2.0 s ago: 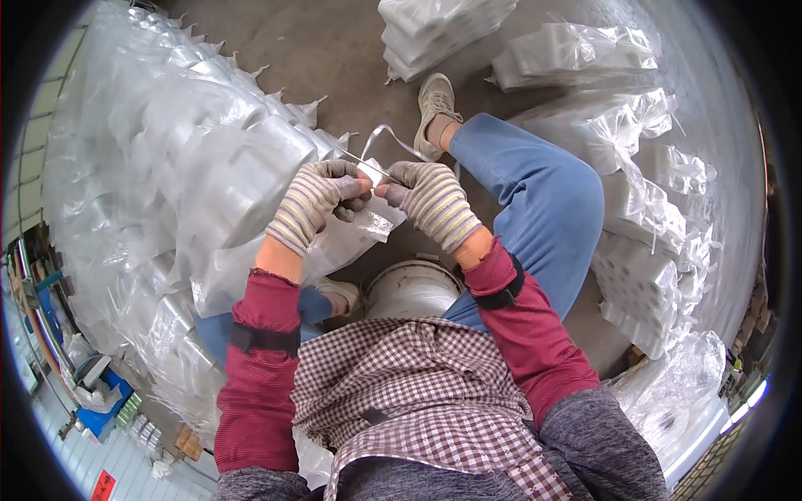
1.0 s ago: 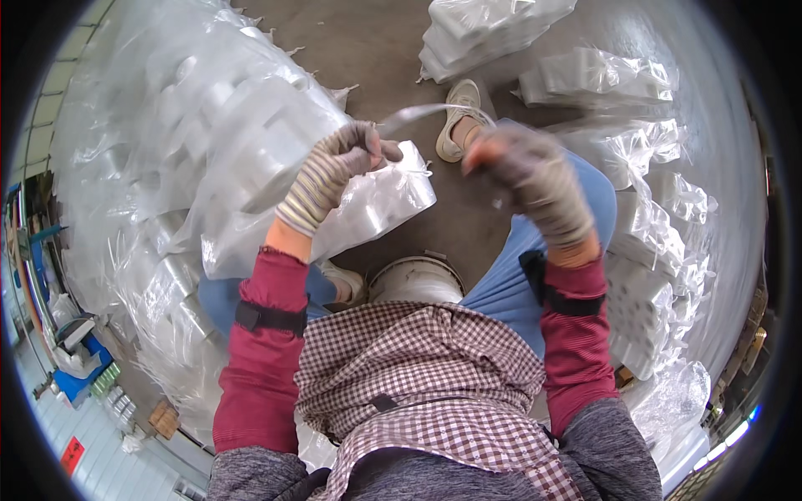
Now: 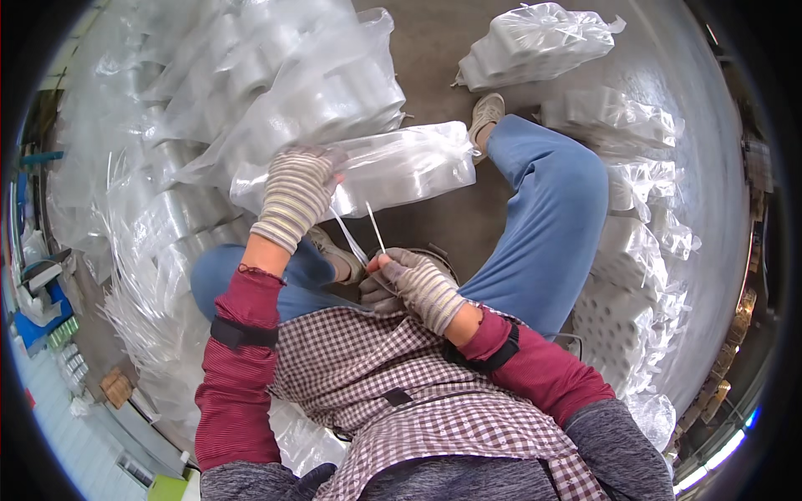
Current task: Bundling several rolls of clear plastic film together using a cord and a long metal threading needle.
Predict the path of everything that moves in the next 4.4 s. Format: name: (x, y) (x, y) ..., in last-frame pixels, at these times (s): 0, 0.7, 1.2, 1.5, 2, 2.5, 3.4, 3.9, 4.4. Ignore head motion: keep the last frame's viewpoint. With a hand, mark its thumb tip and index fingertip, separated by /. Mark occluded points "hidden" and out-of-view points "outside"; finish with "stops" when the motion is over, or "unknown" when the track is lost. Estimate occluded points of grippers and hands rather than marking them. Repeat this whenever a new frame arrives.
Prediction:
clear plastic bag of film rolls: (363, 172) (364, 175) (361, 183) (352, 180) (342, 182) (350, 183) (360, 180) (378, 201) (366, 204)
long metal threading needle: (375, 229) (360, 209) (340, 151) (344, 71) (319, 87) (246, 201) (417, 83) (525, 227) hidden
white plastic cord: (348, 234) (339, 224) (355, 240) (357, 114) (344, 198) (320, 180) (366, 167) (429, 240) (513, 219)
left hand: (340, 179)/(339, 149) (329, 149)/(332, 148) (330, 160)/(329, 156) (327, 155)/(329, 153) (293, 203)/(289, 175) (266, 223)/(265, 195) (261, 194)/(276, 203) (283, 220)/(299, 227) (282, 219)/(298, 228)
right hand: (382, 252)/(371, 262) (357, 225)/(356, 225) (371, 171)/(393, 171) (356, 86)/(355, 93) (352, 106)/(340, 124) (288, 219)/(281, 192) (417, 113)/(405, 126) (531, 248)/(510, 263) (702, 267)/(691, 254)

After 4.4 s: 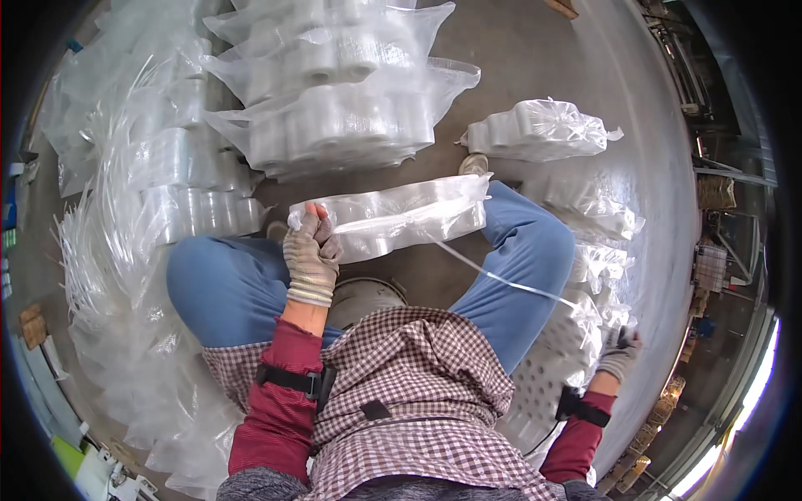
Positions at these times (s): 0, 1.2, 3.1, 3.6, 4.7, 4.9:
white plastic cord: (482, 271) (378, 266) (358, 211) (337, 269) (341, 260) (371, 236)
left hand: (307, 202)/(319, 216) (314, 202)/(325, 215) (321, 215)/(330, 229) (323, 203)/(327, 214) (327, 207)/(335, 220) (358, 235)/(353, 248)
right hand: (641, 331)/(632, 322) (371, 306)/(364, 297) (380, 179)/(375, 197) (363, 261)/(364, 260) (356, 290)/(349, 272) (287, 339)/(273, 321)

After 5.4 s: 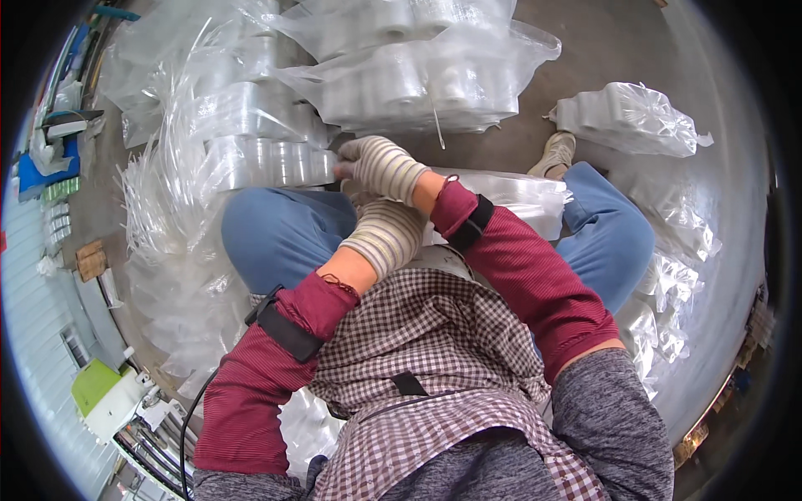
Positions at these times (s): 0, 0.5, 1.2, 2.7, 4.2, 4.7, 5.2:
clear plastic bag of film rolls: (482, 200) (457, 195) (462, 189) (470, 188) stops
white plastic cord: (455, 177) (479, 151) (457, 195) (467, 163) (385, 265) (391, 194) (384, 196)
left hand: (414, 226)/(412, 210) (407, 197)/(408, 187) (410, 204)/(403, 196) (411, 189)/(410, 182) (393, 180)/(384, 176) (394, 212)/(390, 185) (386, 184)/(389, 185)
right hand: (331, 171)/(341, 169) (471, 175)/(467, 182) (436, 219)/(429, 202) (431, 205)/(431, 180) (404, 189)/(413, 185) (400, 190)/(411, 183) (399, 192)/(407, 181)

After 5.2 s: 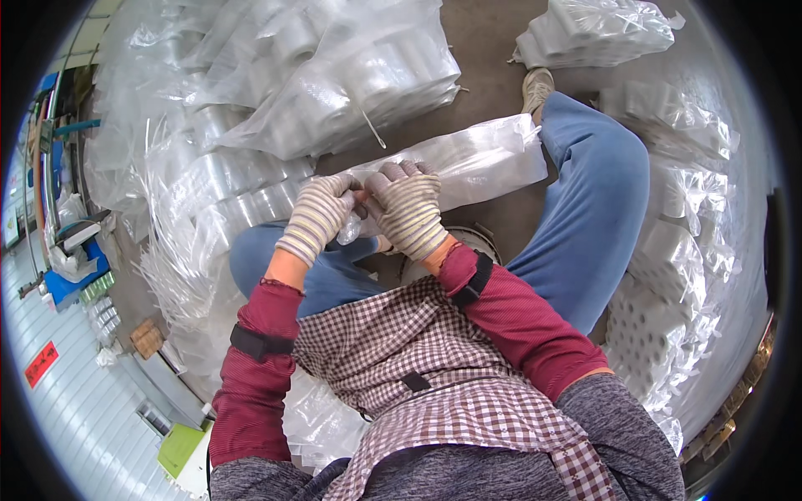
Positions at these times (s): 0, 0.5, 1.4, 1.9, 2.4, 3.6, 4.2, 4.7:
clear plastic bag of film rolls: (445, 169) (439, 172) (420, 176) (432, 168) (435, 172) (652, 78) (627, 72) (621, 64)
white plastic cord: (358, 207) (369, 216) (375, 224) (365, 207) (346, 206) hidden (617, 99) hidden
left hand: (358, 194)/(363, 193) (321, 215)/(321, 204) (334, 197)/(338, 177) (341, 181)/(345, 182) (305, 198)/(302, 187) (601, 83)/(593, 111) (567, 111)/(578, 73) (375, 110)/(374, 105)
right hand: (368, 199)/(373, 185) (374, 205)/(379, 195) (379, 208)/(382, 200) (378, 208)/(382, 200) (403, 209)/(397, 186) (689, 50)/(678, 53) (659, 43)/(676, 31) (408, 93)/(408, 85)

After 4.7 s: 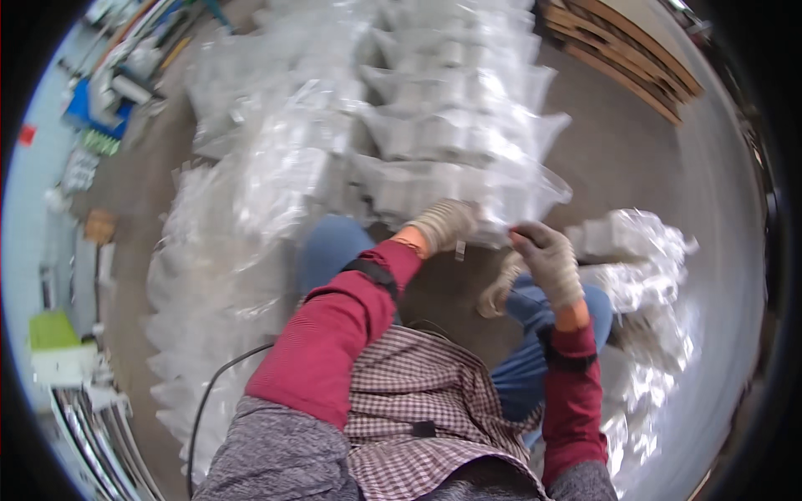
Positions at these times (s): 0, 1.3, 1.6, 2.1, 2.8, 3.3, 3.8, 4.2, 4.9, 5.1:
clear plastic bag of film rolls: (457, 194) (457, 194) (457, 194) (457, 194) (457, 194) (457, 194) (457, 194) (454, 200) (463, 236) (454, 247)
long metal threading needle: (460, 248) hidden hidden (451, 267) (448, 283) (453, 300) (499, 280) hidden hidden hidden
white plastic cord: hidden (663, 140) (609, 207) (511, 261) (472, 269) (470, 276) (454, 254) (471, 267) (499, 277) (506, 280)
left hand: (465, 226)/(465, 222) (267, 267)/(266, 259) (253, 259)/(257, 249) (446, 292)/(450, 282) (447, 294)/(450, 286) (451, 309)/(452, 299) (388, 222)/(387, 223) (369, 176)/(349, 179) (386, 194)/(392, 178) (382, 210)/(385, 188)

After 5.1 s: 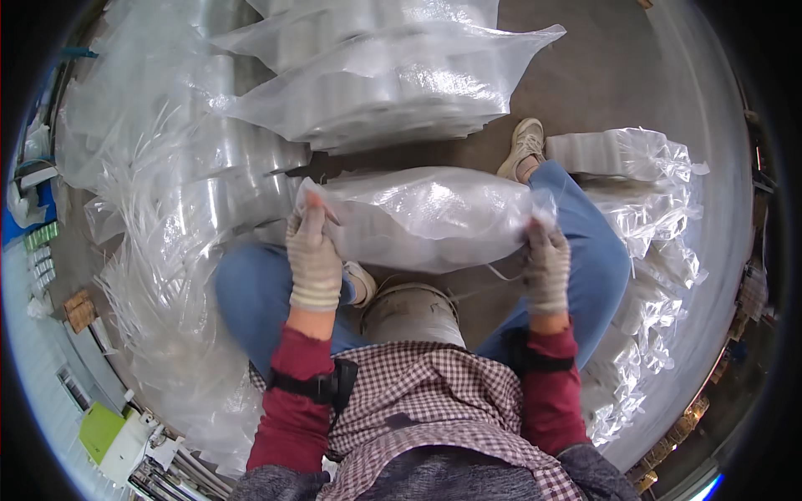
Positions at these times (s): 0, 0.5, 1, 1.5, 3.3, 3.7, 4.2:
clear plastic bag of film rolls: (424, 219) (445, 230) (443, 233) (438, 229) (463, 233) (476, 239) (469, 245)
white plastic cord: (499, 273) (474, 298) (490, 298) (483, 299) (540, 304) stops
left hand: (315, 225)/(305, 199) (343, 254)/(345, 211) (341, 243)/(348, 208) (329, 237)/(327, 207) (437, 297)/(440, 299) (427, 289)/(437, 257) (414, 309)/(421, 293)
right hand: (547, 214)/(534, 225) (557, 211)/(549, 225) (559, 223)/(550, 229) (543, 231)/(532, 230) (575, 236)/(567, 236) stops

